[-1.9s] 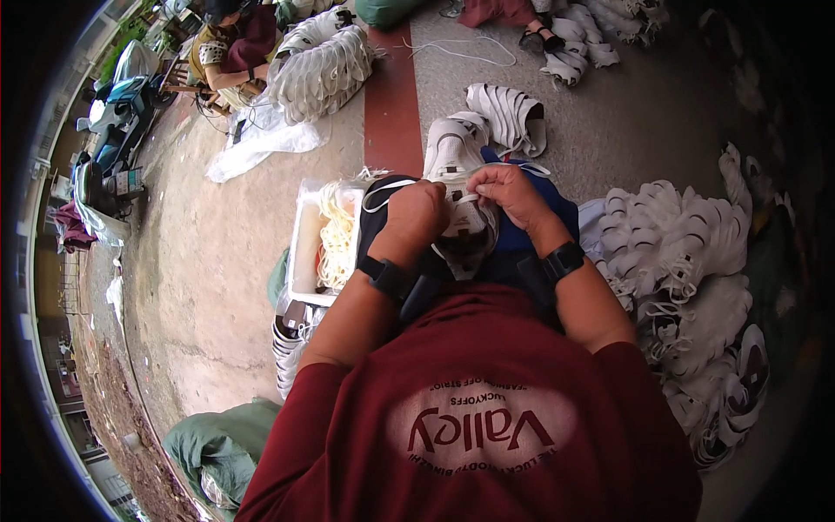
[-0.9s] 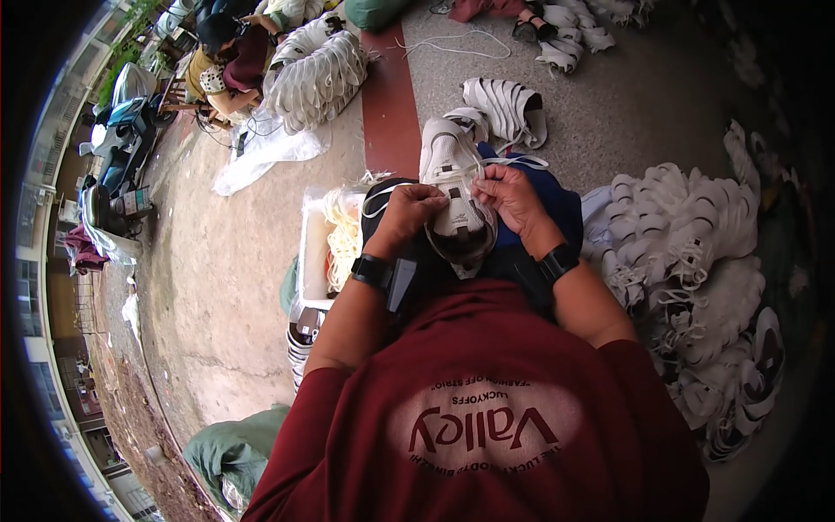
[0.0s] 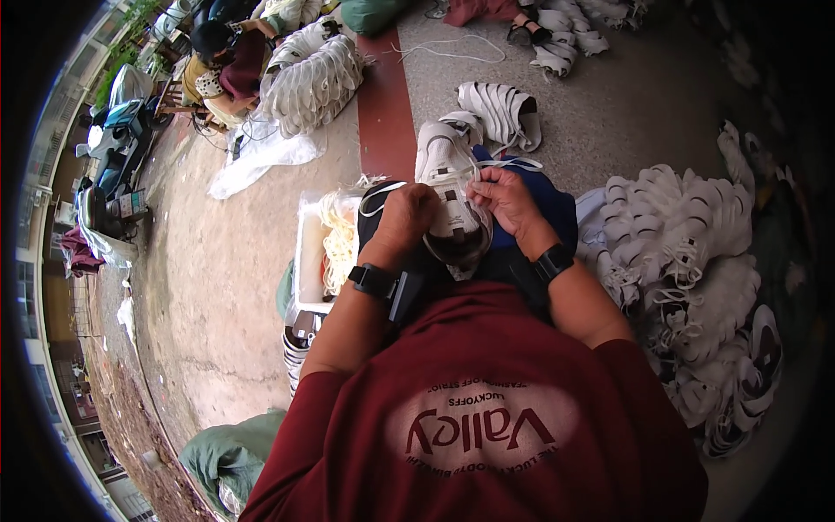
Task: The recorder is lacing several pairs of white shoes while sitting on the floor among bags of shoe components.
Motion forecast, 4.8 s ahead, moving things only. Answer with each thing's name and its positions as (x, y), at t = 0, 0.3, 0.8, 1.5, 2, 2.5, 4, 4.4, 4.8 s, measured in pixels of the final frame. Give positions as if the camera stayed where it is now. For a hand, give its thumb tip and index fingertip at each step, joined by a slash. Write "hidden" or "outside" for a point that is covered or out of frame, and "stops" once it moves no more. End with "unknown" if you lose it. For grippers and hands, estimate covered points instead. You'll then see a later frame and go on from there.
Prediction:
white shoelace: (463, 179) (462, 177) (465, 178) (457, 177) (440, 183) (444, 177) (447, 181) (436, 183) (446, 187)
left hand: (438, 202)/(435, 199) (442, 199)/(438, 200) (449, 196)/(447, 194) (430, 169)/(431, 177) (402, 196)/(404, 205) (407, 163)/(411, 167) (443, 204)/(440, 202) (410, 204)/(408, 202) (383, 189)/(385, 201)
right hand: (475, 183)/(473, 181) (475, 183)/(473, 181) (478, 181)/(476, 180) (476, 176)/(474, 181) (465, 195)/(468, 197) (468, 193)/(473, 195) (467, 195)/(467, 190) (457, 186)/(465, 183) (515, 176)/(514, 176)

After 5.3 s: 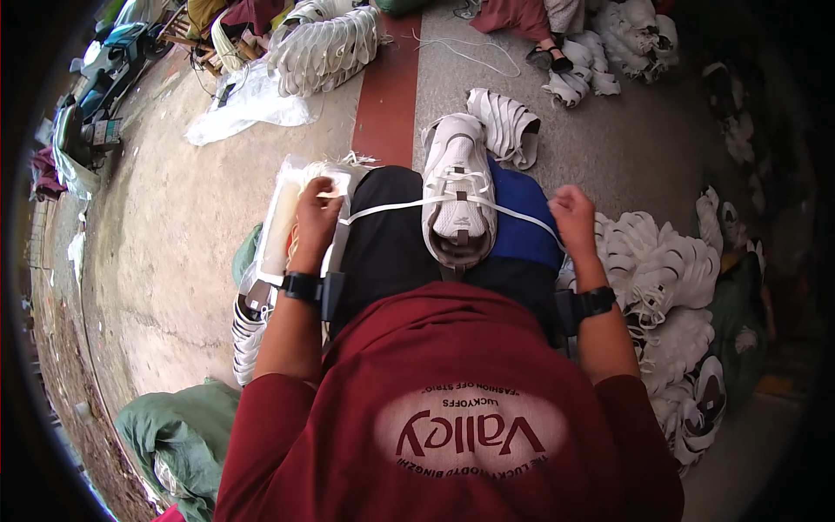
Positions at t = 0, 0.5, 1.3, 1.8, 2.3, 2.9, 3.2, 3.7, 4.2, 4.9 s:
left hand: (337, 201)/(325, 184) (431, 178)/(429, 173) (432, 183)/(428, 192) (368, 180)/(362, 182) (440, 208)/(435, 188) (440, 206)/(439, 202) (444, 201)/(441, 192) (444, 185)/(438, 183) (430, 202)/(427, 201) (278, 233)/(277, 233)
right hand: (552, 206)/(556, 198) (483, 182)/(481, 182) (485, 180)/(488, 190) (549, 195)/(554, 190) (472, 211)/(479, 188) (479, 192)/(478, 187) (481, 187)/(478, 182) (472, 191)/(470, 189) (499, 188)/(497, 188) (621, 226)/(619, 227)

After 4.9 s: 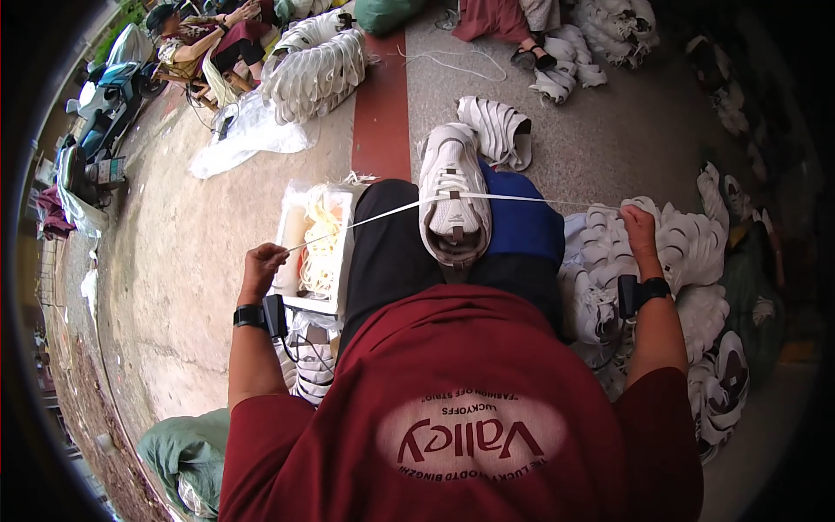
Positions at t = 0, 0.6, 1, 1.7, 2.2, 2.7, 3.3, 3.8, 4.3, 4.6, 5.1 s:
left hand: (288, 253)/(287, 253) (289, 281)/(285, 290) (408, 219)/(404, 224) (422, 192)/(417, 201) (430, 190)/(428, 198) (433, 194)/(425, 198) (436, 195)/(426, 198) (442, 195)/(430, 196) (435, 206)/(432, 198) (433, 201)/(432, 198) (460, 210)/(456, 206)
right hand: (620, 213)/(618, 213) (635, 240)/(638, 243) (493, 204)/(490, 205) (471, 192)/(480, 195) (481, 203)/(484, 201) (522, 410)/(539, 368) (706, 454)/(743, 473) (707, 364)/(726, 353) (439, 204)/(441, 199) (441, 202)/(443, 199) (500, 183)/(505, 184)

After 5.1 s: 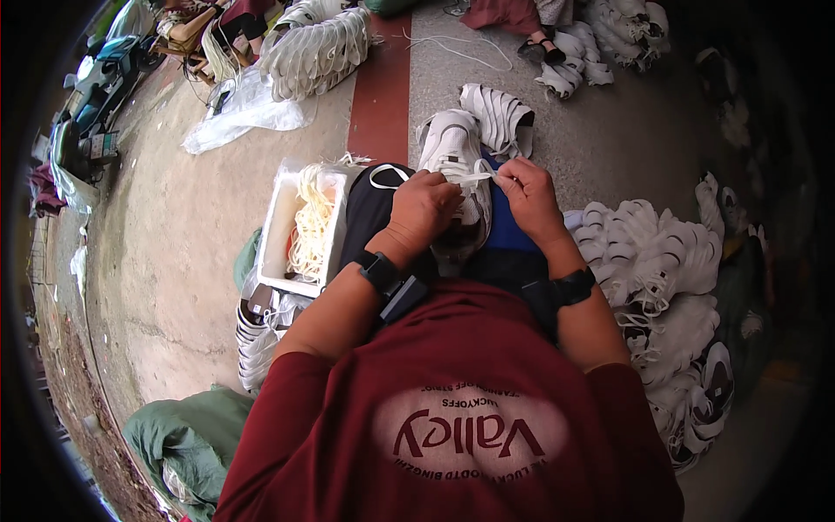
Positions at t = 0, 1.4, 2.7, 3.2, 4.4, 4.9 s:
white shoelace: (465, 176) (453, 184) (454, 190) (454, 188) (459, 185) (457, 173)
left hand: (458, 201)/(454, 196) (406, 184)/(401, 185) (378, 201)/(375, 207) (295, 234)/(294, 234) (451, 217)/(448, 225) (471, 198)/(465, 201)
right hand: (502, 176)/(507, 177) (484, 186)/(485, 185) (530, 211)/(535, 215) (609, 210)/(608, 208) (474, 194)/(484, 195) (480, 201)/(481, 198)

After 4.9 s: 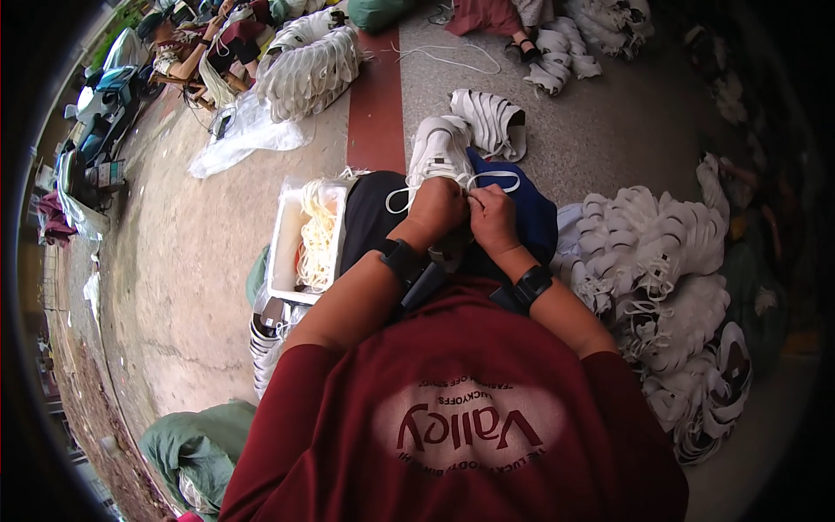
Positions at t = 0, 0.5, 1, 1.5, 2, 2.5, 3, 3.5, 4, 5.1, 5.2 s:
white shoe upper with brown trim: (441, 180) (440, 184) (443, 181) (446, 180) (446, 177) (448, 181) (446, 183) (485, 167) (545, 145) hidden hidden
white shoelace: (446, 174) (433, 184) (434, 177) (438, 178) (438, 176) (440, 182) (439, 184) (512, 157) (569, 149) hidden hidden
left hand: (461, 196)/(457, 200) (403, 208)/(400, 213) (415, 188)/(412, 191) (415, 191)/(413, 189) (424, 200)/(423, 193) (419, 204)/(409, 185) (396, 189)/(387, 178) (426, 215)/(427, 208) (439, 232)/(437, 221) (449, 250)/(449, 242) (452, 249)/(451, 241)
right hand: (470, 198)/(471, 196) (434, 203)/(438, 201) (435, 209)/(433, 198) (438, 211)/(433, 195) (437, 206)/(432, 199) (455, 246)/(455, 241) (451, 256)/(453, 241) (487, 218)/(498, 206) (528, 190)/(540, 181) (450, 186)/(468, 161) (451, 186)/(468, 160)

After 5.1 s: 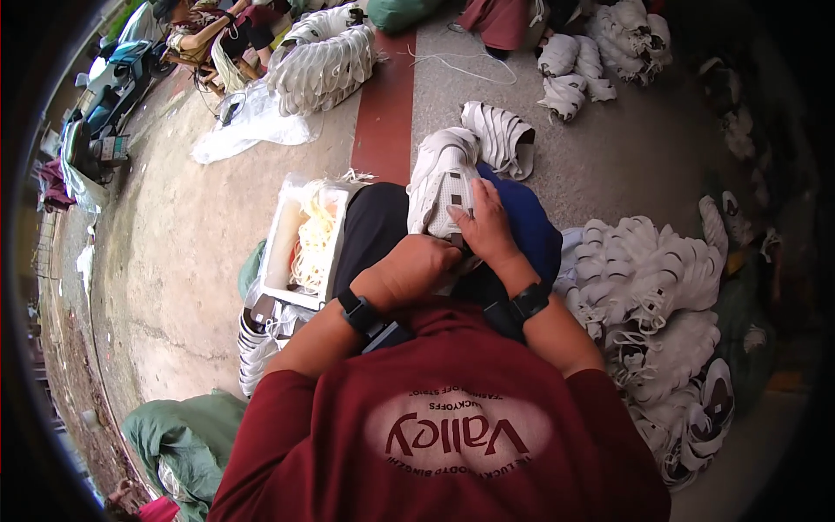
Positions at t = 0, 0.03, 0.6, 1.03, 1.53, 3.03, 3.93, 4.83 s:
white shoelace: hidden hidden hidden hidden hidden (473, 284) (450, 298) (450, 244)
left hand: (447, 270)/(448, 262) (449, 270)/(449, 262) (441, 212)/(440, 188) (375, 195)/(369, 180) (334, 240)/(324, 228) (448, 305)/(459, 286) (337, 304)/(335, 302) (439, 260)/(456, 214)
right hand: (454, 205)/(474, 180) (455, 205)/(475, 179) (457, 224)/(474, 188) (513, 215)/(523, 192) (542, 224)/(548, 209) (514, 280)/(507, 276) (544, 317)/(541, 308) (454, 248)/(454, 240)

